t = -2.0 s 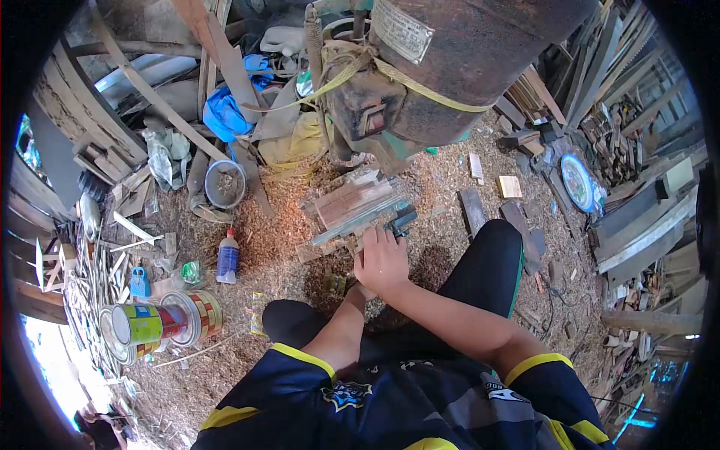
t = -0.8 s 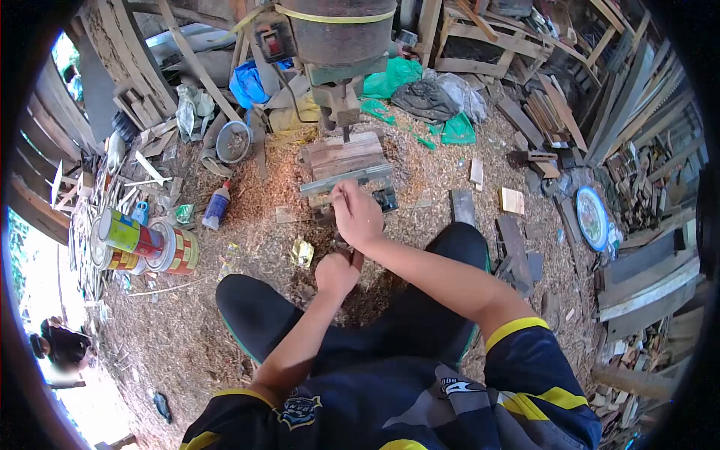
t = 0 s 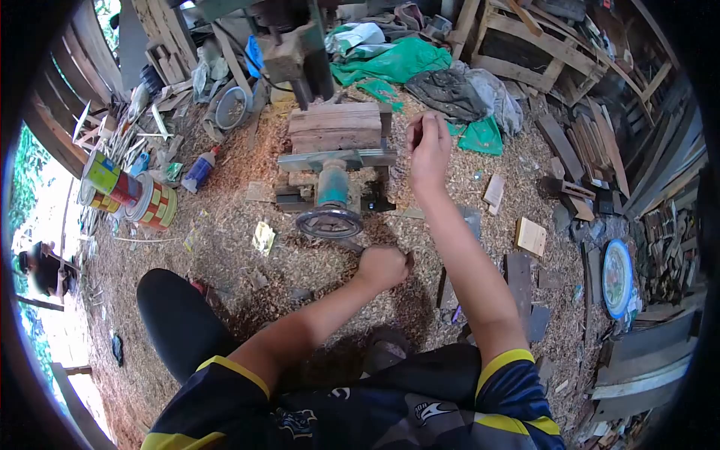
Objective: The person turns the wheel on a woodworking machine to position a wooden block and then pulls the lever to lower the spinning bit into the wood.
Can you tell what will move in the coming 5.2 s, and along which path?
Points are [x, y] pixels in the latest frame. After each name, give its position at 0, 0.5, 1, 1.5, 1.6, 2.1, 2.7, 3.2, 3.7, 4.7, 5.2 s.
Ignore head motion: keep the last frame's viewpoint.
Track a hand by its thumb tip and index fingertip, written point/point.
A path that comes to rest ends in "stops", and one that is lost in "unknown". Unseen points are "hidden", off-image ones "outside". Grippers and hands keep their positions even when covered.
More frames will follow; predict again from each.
left hand: [405, 263]/[393, 267] [395, 267]/[388, 270] [401, 265]/[388, 270] [404, 269]/[387, 270] [405, 266]/[389, 267] [399, 285]/[393, 267] [303, 285]/[296, 276] [304, 209]/[323, 220] [303, 210]/[330, 223] [325, 212]/[333, 217] [315, 226]/[316, 218]
right hand: [429, 115]/[413, 125] [422, 139]/[412, 150] [398, 157]/[389, 170] [364, 167]/[358, 182] [365, 163]/[359, 179] [370, 164]/[364, 177] [359, 191]/[358, 201] [322, 192]/[336, 197] [328, 197]/[338, 205] [348, 197]/[347, 211] [340, 205]/[342, 206]

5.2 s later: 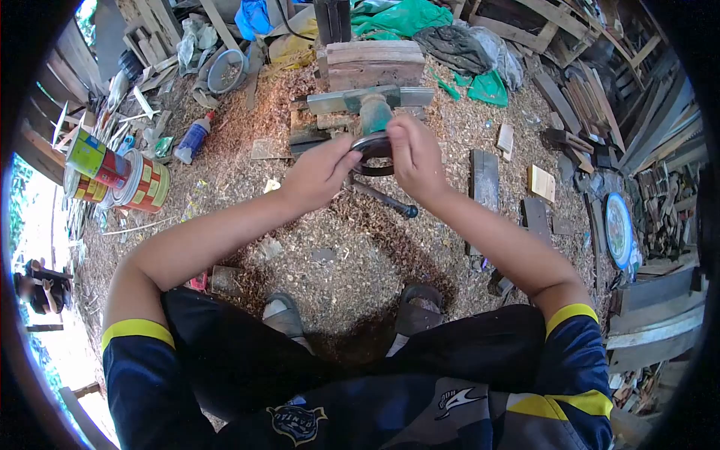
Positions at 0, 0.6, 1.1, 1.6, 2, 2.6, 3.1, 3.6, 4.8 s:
left hand: [361, 156]/[358, 150] [383, 147]/[381, 130] [357, 166]/[353, 147] [372, 145]/[362, 136] [343, 121]/[336, 114] [334, 97]/[324, 76] [329, 93]/[323, 73] [327, 90]/[323, 73] [308, 95]/[311, 71]
right hand: [393, 127]/[392, 131] [399, 161]/[399, 149] [402, 161]/[408, 148] [406, 162]/[407, 162] [429, 143]/[430, 138] [411, 98]/[416, 83] [450, 79]/[438, 65] [448, 95]/[425, 77] [417, 77]/[413, 71]

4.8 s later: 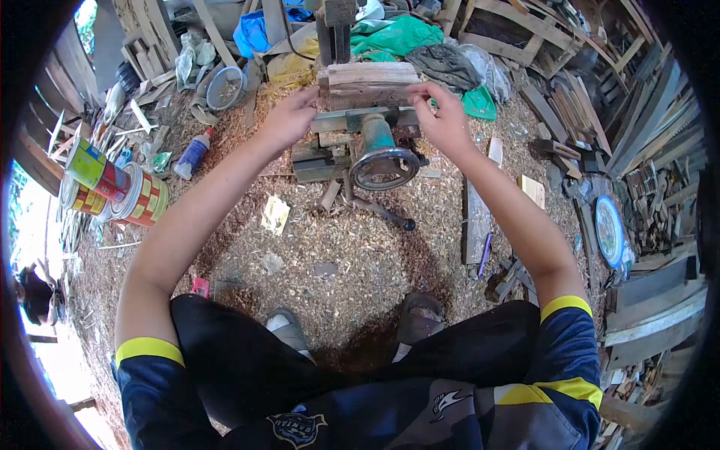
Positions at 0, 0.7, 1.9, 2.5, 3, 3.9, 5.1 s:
left hand: [312, 114]/[314, 91] [320, 117]/[329, 76] [360, 172]/[361, 149] [360, 201]/[352, 203] [350, 185]/[341, 184] [373, 166]/[356, 159] [375, 165]/[359, 157]
right hand: [416, 97]/[411, 92] [415, 105]/[398, 78] [405, 179]/[401, 163] [399, 160]/[404, 157] [398, 161]/[411, 160] [394, 208]/[398, 208] [413, 228]/[420, 222]

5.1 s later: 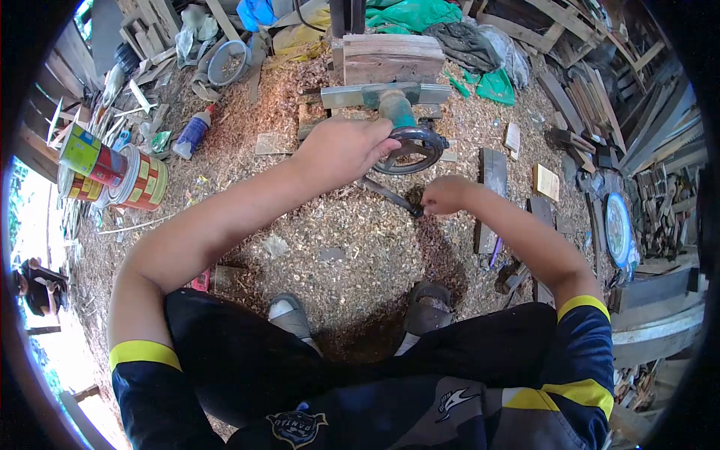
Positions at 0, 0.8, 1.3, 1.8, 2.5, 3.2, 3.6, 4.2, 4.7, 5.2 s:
black metal handwheel: [406, 151] [406, 150] [405, 150] [405, 148] [404, 148] [404, 147] [407, 149] [388, 150] [402, 149] [402, 149]
metal lever with black grip: [393, 197] [392, 196] [394, 197] [396, 204] [396, 204] [396, 204] [390, 196] [400, 193] [365, 194] [342, 196]
left hand: [394, 148]/[376, 138] [396, 148]/[378, 138] [395, 147]/[375, 138] [393, 148]/[375, 138] [393, 148]/[375, 137] [395, 149]/[377, 136] [393, 149]/[375, 136] [368, 149]/[353, 137] [256, 94]/[262, 109] [234, 132]/[236, 144]
right hand: [427, 214]/[434, 208] [418, 218]/[426, 212] [422, 219]/[431, 213] [438, 154]/[437, 166] [438, 152]/[427, 160] [432, 149]/[422, 139] [411, 196]/[410, 191] [413, 203]/[417, 195] [305, 226]/[302, 203] [310, 230]/[311, 223]

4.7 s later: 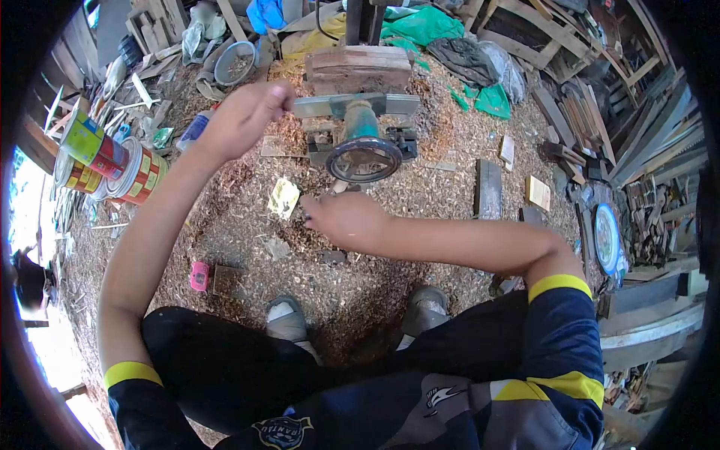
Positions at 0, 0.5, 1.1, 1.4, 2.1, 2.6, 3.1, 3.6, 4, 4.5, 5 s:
black metal handwheel: [363, 160] [363, 160] [363, 160] [363, 160] [363, 160] [363, 160] [363, 160] [363, 160] [363, 160] [412, 159] [413, 160]
metal lever with black grip: [372, 199] [347, 200] [346, 197] [309, 216] [405, 197] [394, 199] [393, 200] [395, 203] stops
left hand: [285, 93]/[285, 109] [261, 128]/[257, 141] [252, 131]/[245, 149] [242, 132]/[238, 152] [272, 176]/[258, 181] [291, 197]/[275, 198] [304, 201]/[290, 203] [309, 233]/[298, 231] [344, 203]/[333, 198] [392, 162]/[382, 142] [399, 157]/[389, 140]
right hand: [317, 226]/[314, 204] [313, 232]/[314, 226] [310, 236]/[313, 229] [295, 220]/[307, 217] [436, 211]/[430, 197] [411, 220]/[418, 210] [414, 224]/[417, 207] [417, 227]/[416, 208] [449, 174]/[444, 172] [444, 140]/[424, 145] [441, 148]/[432, 157]

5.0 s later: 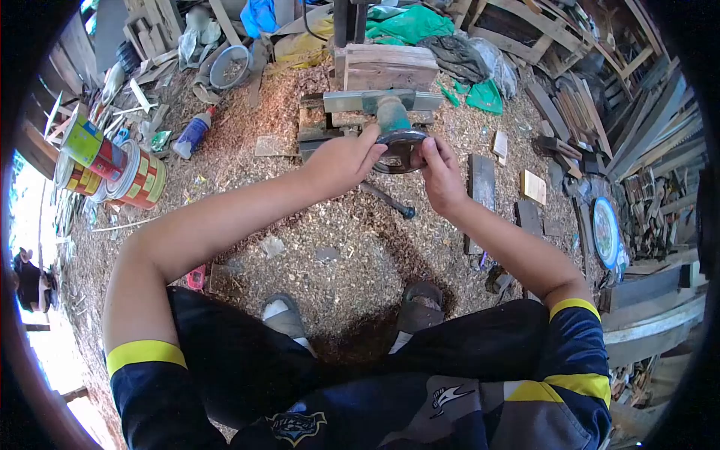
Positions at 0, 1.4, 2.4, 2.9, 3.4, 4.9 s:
left hand: [383, 149]/[374, 133] [386, 144]/[380, 134] [394, 113]/[390, 126] [371, 124]/[379, 138] [409, 118]/[397, 131] [410, 122]/[397, 132]
right hand: [426, 139]/[417, 149] [423, 133]/[417, 139] [430, 132]/[421, 148] [402, 136]/[403, 140] [433, 140]/[415, 144] [434, 135]/[411, 143]

